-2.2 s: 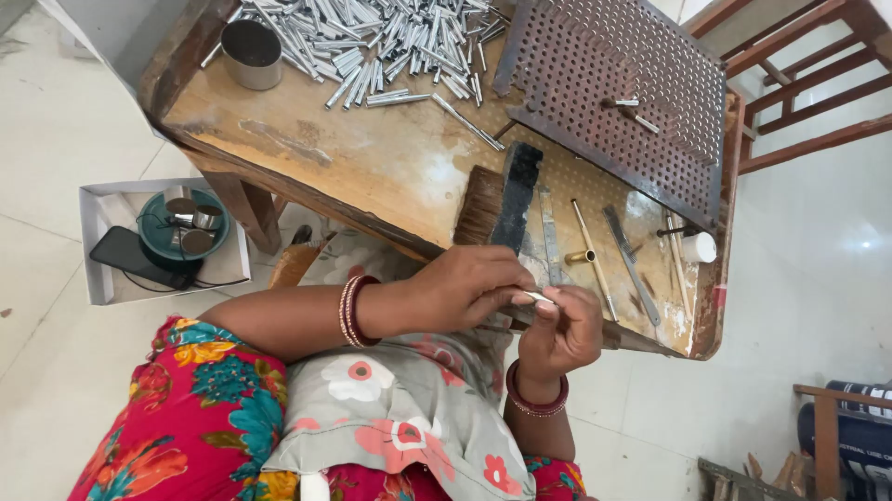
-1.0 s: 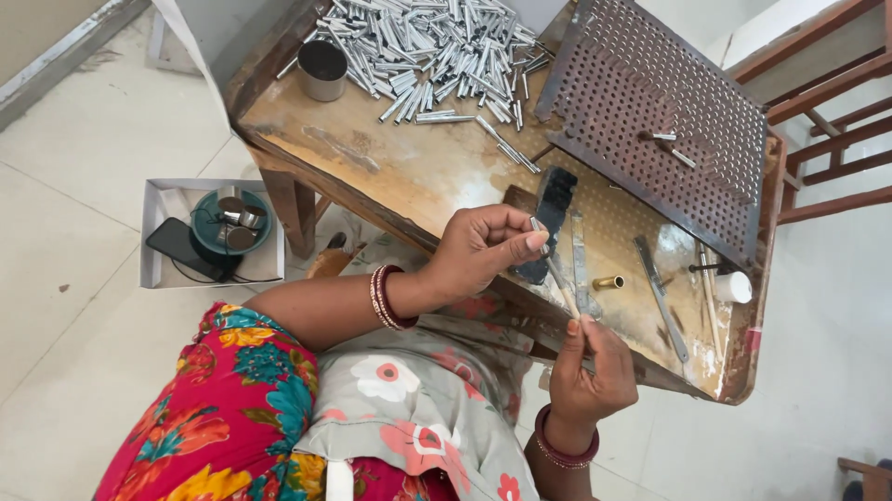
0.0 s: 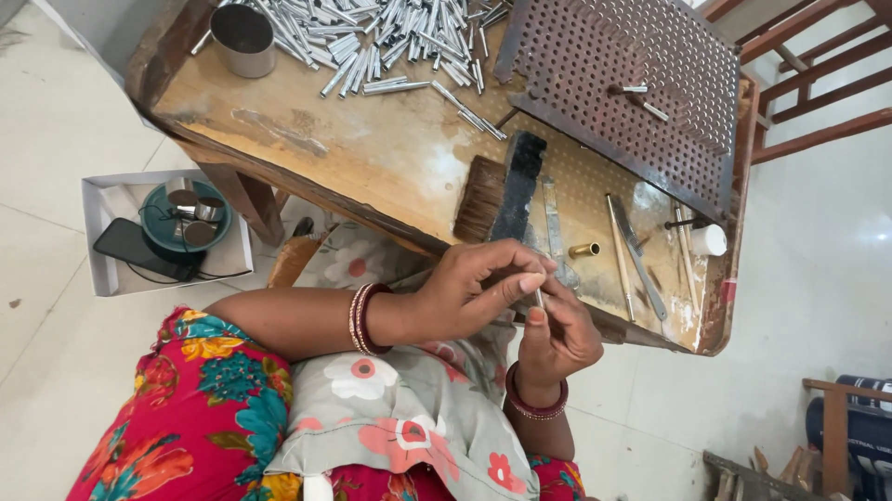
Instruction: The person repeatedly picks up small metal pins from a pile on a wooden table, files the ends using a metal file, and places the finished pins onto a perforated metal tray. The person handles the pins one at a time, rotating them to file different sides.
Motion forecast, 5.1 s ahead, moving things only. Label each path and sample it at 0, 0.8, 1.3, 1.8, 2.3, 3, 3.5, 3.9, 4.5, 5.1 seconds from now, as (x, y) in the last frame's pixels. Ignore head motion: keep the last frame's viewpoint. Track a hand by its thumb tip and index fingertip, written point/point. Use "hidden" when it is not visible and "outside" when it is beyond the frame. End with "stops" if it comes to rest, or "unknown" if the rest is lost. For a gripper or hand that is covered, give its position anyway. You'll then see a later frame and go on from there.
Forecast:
small silver metal tube: (539, 295) (535, 300) (549, 314) (567, 337) (573, 334) (660, 92) stops
small tuft of brown bristles: hidden hidden hidden hidden hidden hidden hidden hidden (537, 242) (545, 261)
left hand: (533, 283)/(539, 275) (529, 273)/(524, 282) (545, 317)/(547, 314) (507, 344)/(497, 328) (523, 351)/(503, 331) (513, 266)/(516, 166) (475, 187)/(462, 134) (477, 236)/(481, 213) (498, 239)/(493, 211) (539, 275)/(532, 270)
right hand: (535, 310)/(542, 292) (535, 320)/(540, 308) (542, 334)/(561, 324) (573, 345)/(576, 337) (586, 340)/(589, 328) (516, 262)/(531, 244) (485, 241)/(493, 230) (492, 223)/(501, 221) (543, 247)/(552, 245) (541, 277)/(550, 269)

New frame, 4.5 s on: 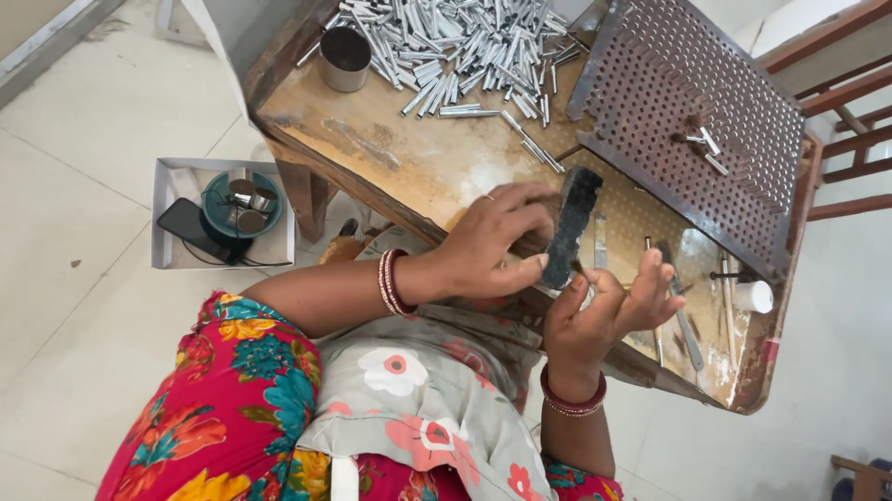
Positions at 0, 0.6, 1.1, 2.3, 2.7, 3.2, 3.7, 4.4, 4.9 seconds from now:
small brass cylinder cup: (634, 289) (634, 289) (634, 289) (634, 289) (634, 289) (634, 289) (656, 295) (666, 294) (672, 288)
small tuft of brown bristles: (578, 269) (586, 290) (594, 311) hidden hidden hidden hidden hidden hidden
left hand: (542, 262)/(541, 233) (581, 305)/(573, 298) (589, 309)/(573, 308) (635, 292)/(687, 244) (635, 310)/(695, 245) (629, 254)/(663, 192) (579, 192)/(568, 179) (566, 189)/(555, 180) (565, 190)/(555, 179)
right hand: (584, 275)/(593, 273) (579, 305)/(588, 298) (587, 337)/(600, 302) (658, 288)/(651, 287) (625, 303)/(673, 267) (647, 300)/(704, 282) (628, 287)/(647, 281) (640, 286)/(663, 284) (632, 279)/(653, 286)

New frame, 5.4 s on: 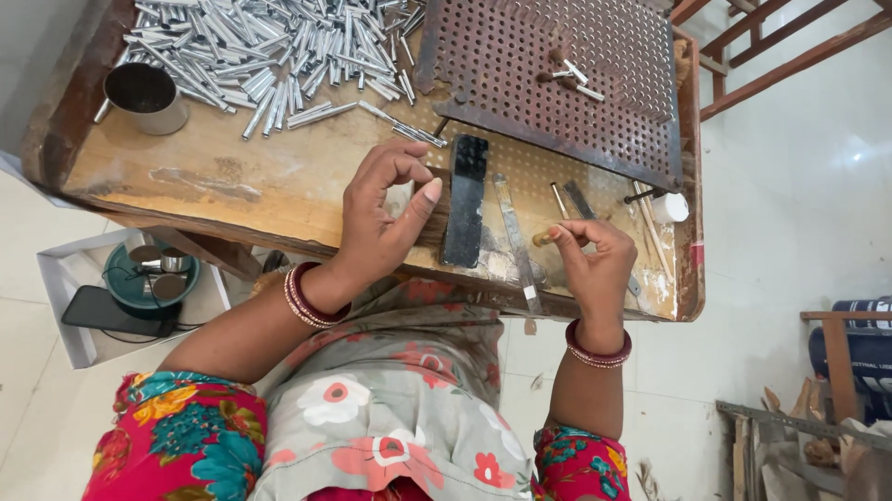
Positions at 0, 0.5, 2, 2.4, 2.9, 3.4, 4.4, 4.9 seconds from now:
small silver metal tube: hidden hidden hidden (499, 270) (500, 279) (486, 276) (482, 251) (460, 209)
thin wooden stick: (563, 209) (563, 209) (563, 209) (563, 209) (563, 209) (563, 209) (561, 233) (505, 266)
small tuft of brown bristles: hidden (549, 264) (539, 278) (518, 276) (515, 283) hidden hidden hidden
left hand: (434, 184)/(424, 178) (519, 253)/(520, 242) (376, 92)/(376, 71) (477, 277)/(492, 259) (478, 283)/(491, 268) (476, 280)/(484, 265) (480, 263)/(483, 255) (460, 223)/(461, 220)
right hand: (552, 228)/(560, 223) (576, 269)/(569, 269) (558, 265)/(560, 261) (539, 283)/(529, 273) (525, 285)/(524, 277) (480, 325)/(528, 253) (554, 253)/(560, 241) (519, 291)/(530, 292)

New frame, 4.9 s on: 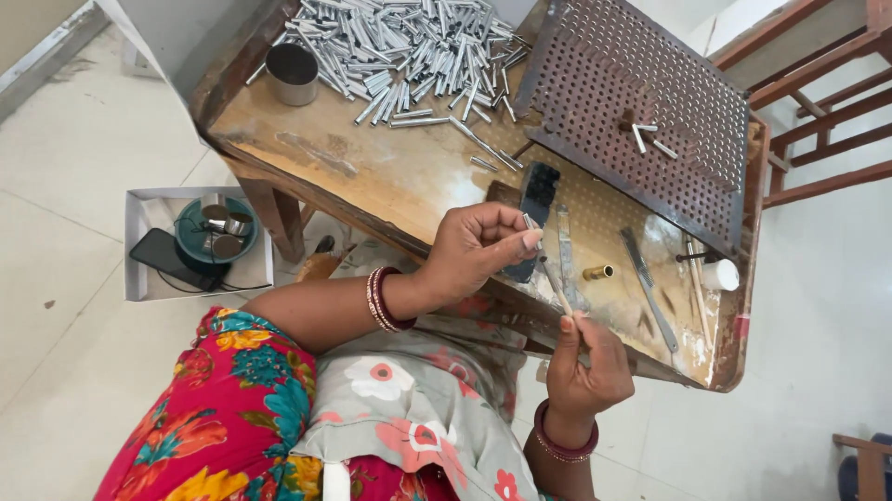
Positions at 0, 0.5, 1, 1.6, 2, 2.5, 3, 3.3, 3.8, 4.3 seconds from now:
small silver metal tube: (531, 224) (533, 247) (546, 294) hidden hidden hidden hidden (472, 292) (552, 296) (539, 305)
thin wooden stick: (557, 288) (609, 299) (613, 287) stops
left hand: (529, 237)/(529, 235) (533, 259)/(523, 262) (551, 302)/(549, 288) (474, 188)/(469, 167) (477, 191)/(473, 170) (496, 183)/(492, 166) (487, 183)/(483, 170) (490, 181)/(486, 166) (536, 274)/(550, 277) (536, 280)/(535, 286)
right hand: (569, 313)/(580, 316) (604, 307)/(616, 305) (550, 313)/(551, 309) (459, 346)/(458, 333) (417, 315)/(420, 308) (431, 301)/(425, 287) (421, 303)/(416, 292) (485, 300)/(489, 292) (557, 314)/(571, 315) (549, 321)/(560, 324)

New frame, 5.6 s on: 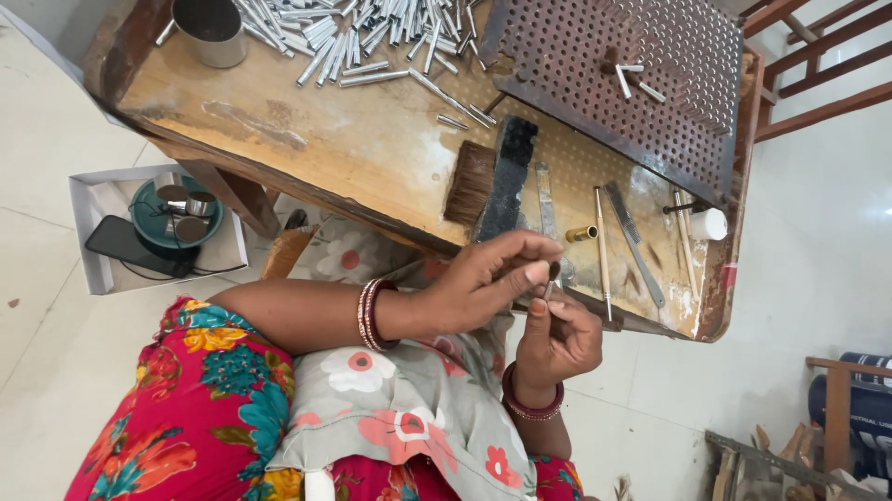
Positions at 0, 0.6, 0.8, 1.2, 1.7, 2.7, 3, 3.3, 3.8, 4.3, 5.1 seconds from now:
small silver metal tube: (548, 291) (532, 294) (527, 296) (548, 294) (567, 330) (728, 104) (715, 91) (713, 91) (720, 76) (695, 95) hidden
small tuft of brown bristles: (555, 270) (554, 273) (554, 274) (554, 275) (566, 315) (709, 99) (697, 89) (693, 96) (700, 74) (677, 93) hidden
left hand: (538, 277)/(556, 262) (536, 272)/(541, 272) (531, 272)/(535, 274) (490, 253)/(537, 237) (516, 344)/(502, 325) (485, 161)/(485, 157) (490, 163)/(493, 156) (490, 166)/(493, 159) (492, 169)/(494, 162) stops
right hand: (539, 307)/(557, 307) (526, 303)/(539, 310) (521, 306)/(533, 311) (543, 307)/(555, 311) (567, 340)/(573, 335) (749, 102)/(757, 99) (732, 85)/(739, 87) (726, 72)/(740, 91) (732, 68)/(742, 83) (711, 84)/(721, 94) (689, 57)/(705, 83)

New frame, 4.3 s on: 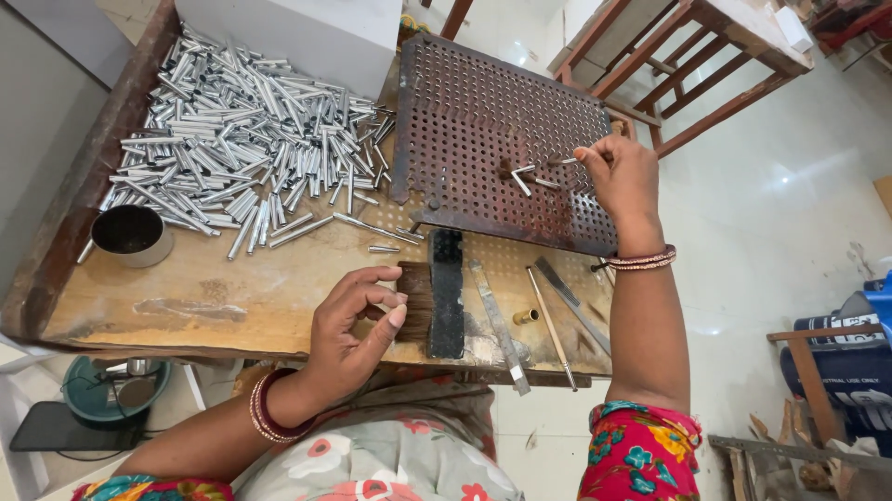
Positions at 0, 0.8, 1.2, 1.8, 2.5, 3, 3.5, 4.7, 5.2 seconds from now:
small silver metal tube: (548, 184) (548, 184) (547, 179) (562, 166) hidden hidden hidden hidden hidden
small silver metal tube: (524, 170) (524, 170) (524, 170) (524, 170) (524, 168) (559, 164) (572, 162) (572, 159) hidden
right hand: (579, 151)/(590, 156) (551, 134)/(574, 149) (554, 187)/(561, 180) (577, 157)/(579, 159) (532, 165)/(534, 154) (570, 157)/(572, 157) (587, 157)/(588, 156) (587, 151)/(590, 152) (562, 131)/(591, 156)

